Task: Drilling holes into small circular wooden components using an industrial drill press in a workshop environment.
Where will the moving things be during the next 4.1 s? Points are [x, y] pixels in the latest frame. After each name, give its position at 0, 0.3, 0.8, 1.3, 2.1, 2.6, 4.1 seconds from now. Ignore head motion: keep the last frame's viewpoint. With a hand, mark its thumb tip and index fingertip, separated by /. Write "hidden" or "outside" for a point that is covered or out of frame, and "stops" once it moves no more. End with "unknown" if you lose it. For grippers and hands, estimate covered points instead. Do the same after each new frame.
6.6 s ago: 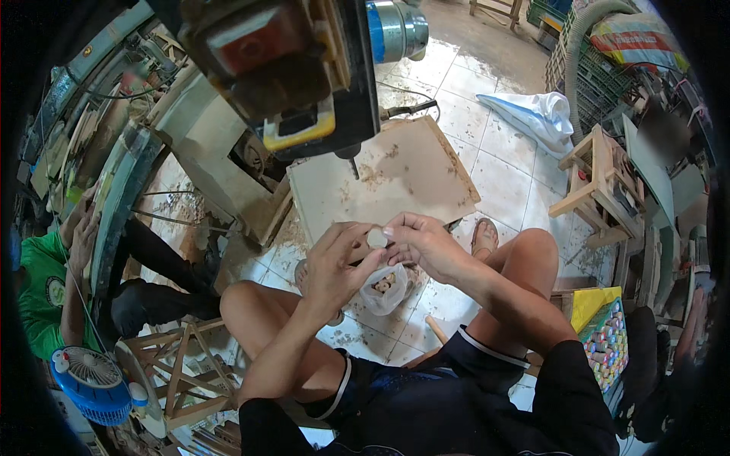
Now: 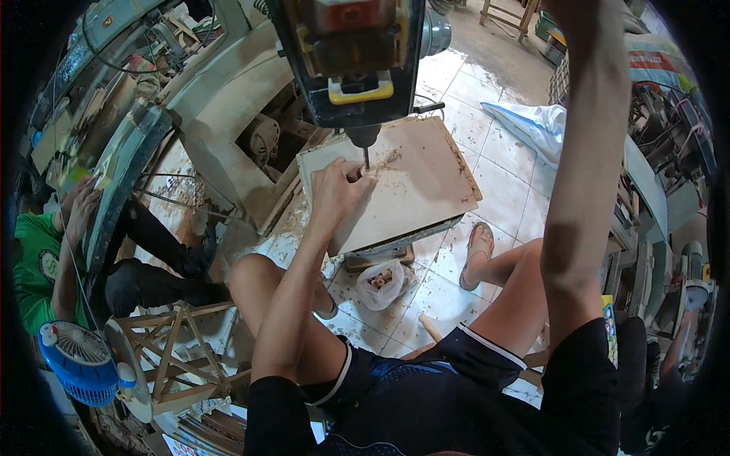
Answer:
small round wooden disc: [368, 172] [365, 183] [385, 283] hidden hidden hidden hidden
left hand: [372, 181]/[362, 172] [368, 190]/[357, 180] [379, 295]/[388, 269] [335, 249]/[338, 236] [312, 232]/[316, 218] [319, 236]/[323, 224] [375, 242]/[371, 216]

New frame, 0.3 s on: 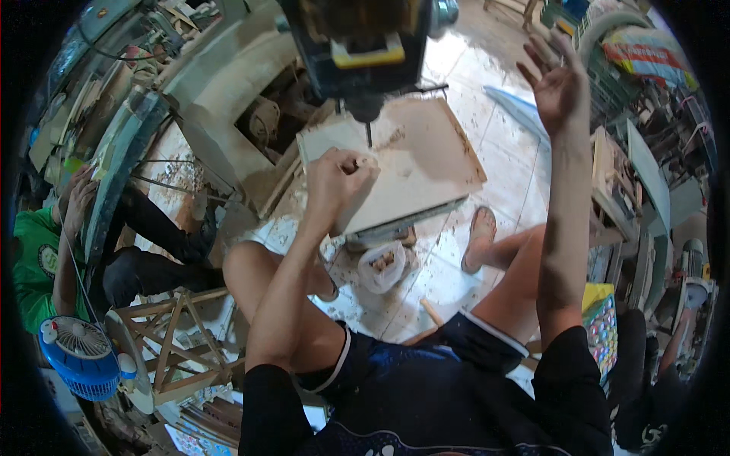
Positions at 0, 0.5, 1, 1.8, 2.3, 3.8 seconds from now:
small round wooden disc: [367, 163] [387, 265] hidden hidden hidden hidden
left hand: [370, 171]/[359, 160] [381, 278]/[390, 251] [336, 231]/[339, 217] [313, 213]/[317, 199] [320, 217]/[324, 205] [377, 223]/[373, 197]
right hand: [563, 40]/[547, 33] [555, 122]/[546, 116] [581, 132]/[569, 122] [596, 330]/[597, 327] [589, 327]/[594, 327] [389, 199]/[380, 207]

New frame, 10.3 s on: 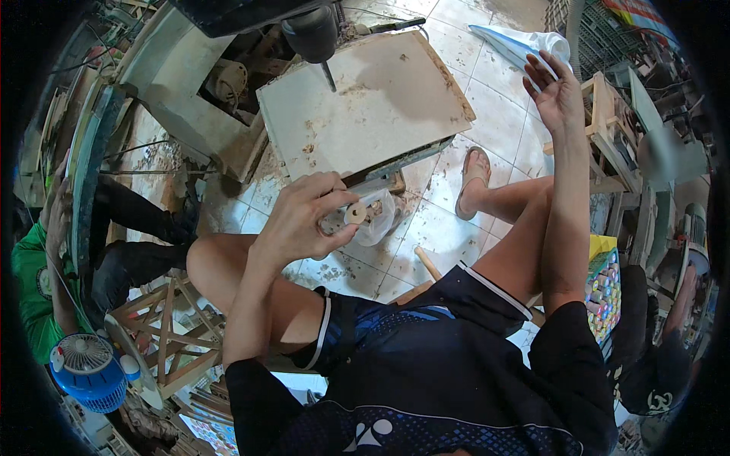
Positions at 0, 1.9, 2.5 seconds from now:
small round wooden disc: hidden [566, 151] [390, 115]
left hand: [351, 229]/[353, 197] [299, 152]/[299, 140] [322, 148]/[319, 138]
right hand: [552, 56]/[538, 51] [574, 172]/[573, 157] [392, 121]/[384, 102]

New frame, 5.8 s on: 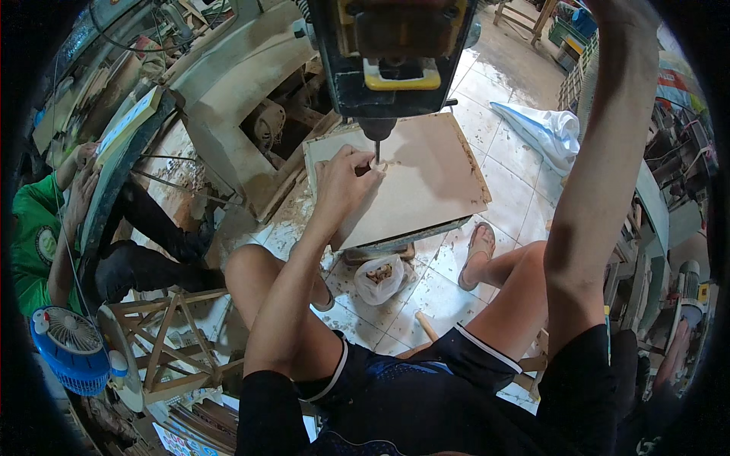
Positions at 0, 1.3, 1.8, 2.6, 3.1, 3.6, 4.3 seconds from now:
small round wooden disc: [378, 166] [378, 166] [377, 165] [361, 201] [391, 249] [395, 281] hidden
left hand: [379, 176]/[374, 161] [381, 175]/[370, 160] [381, 174]/[371, 159] [357, 212]/[361, 188] [377, 267]/[393, 234] [383, 293]/[398, 271] [332, 243]/[345, 227]

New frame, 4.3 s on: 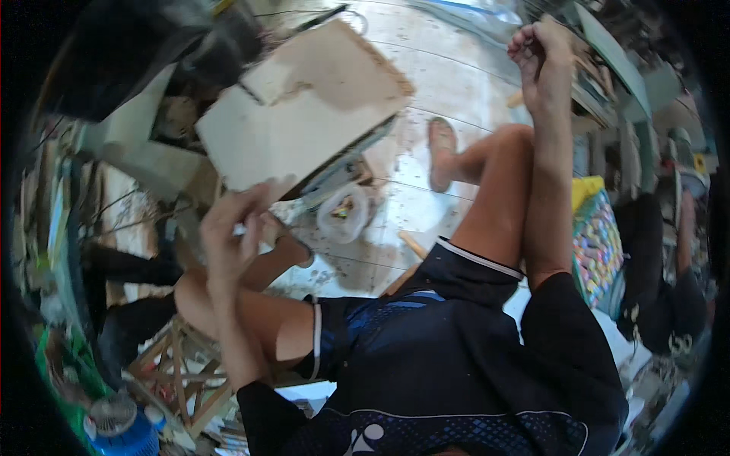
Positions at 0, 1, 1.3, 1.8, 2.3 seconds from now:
left hand: [253, 211]/[256, 189] [246, 203]/[247, 184] [274, 204]/[272, 183] [274, 186]/[274, 166] [282, 171]/[272, 143]
right hand: [536, 32]/[520, 33] [571, 246]/[576, 245] [577, 239]/[582, 234] [536, 150]/[537, 126] [291, 171]/[275, 144]

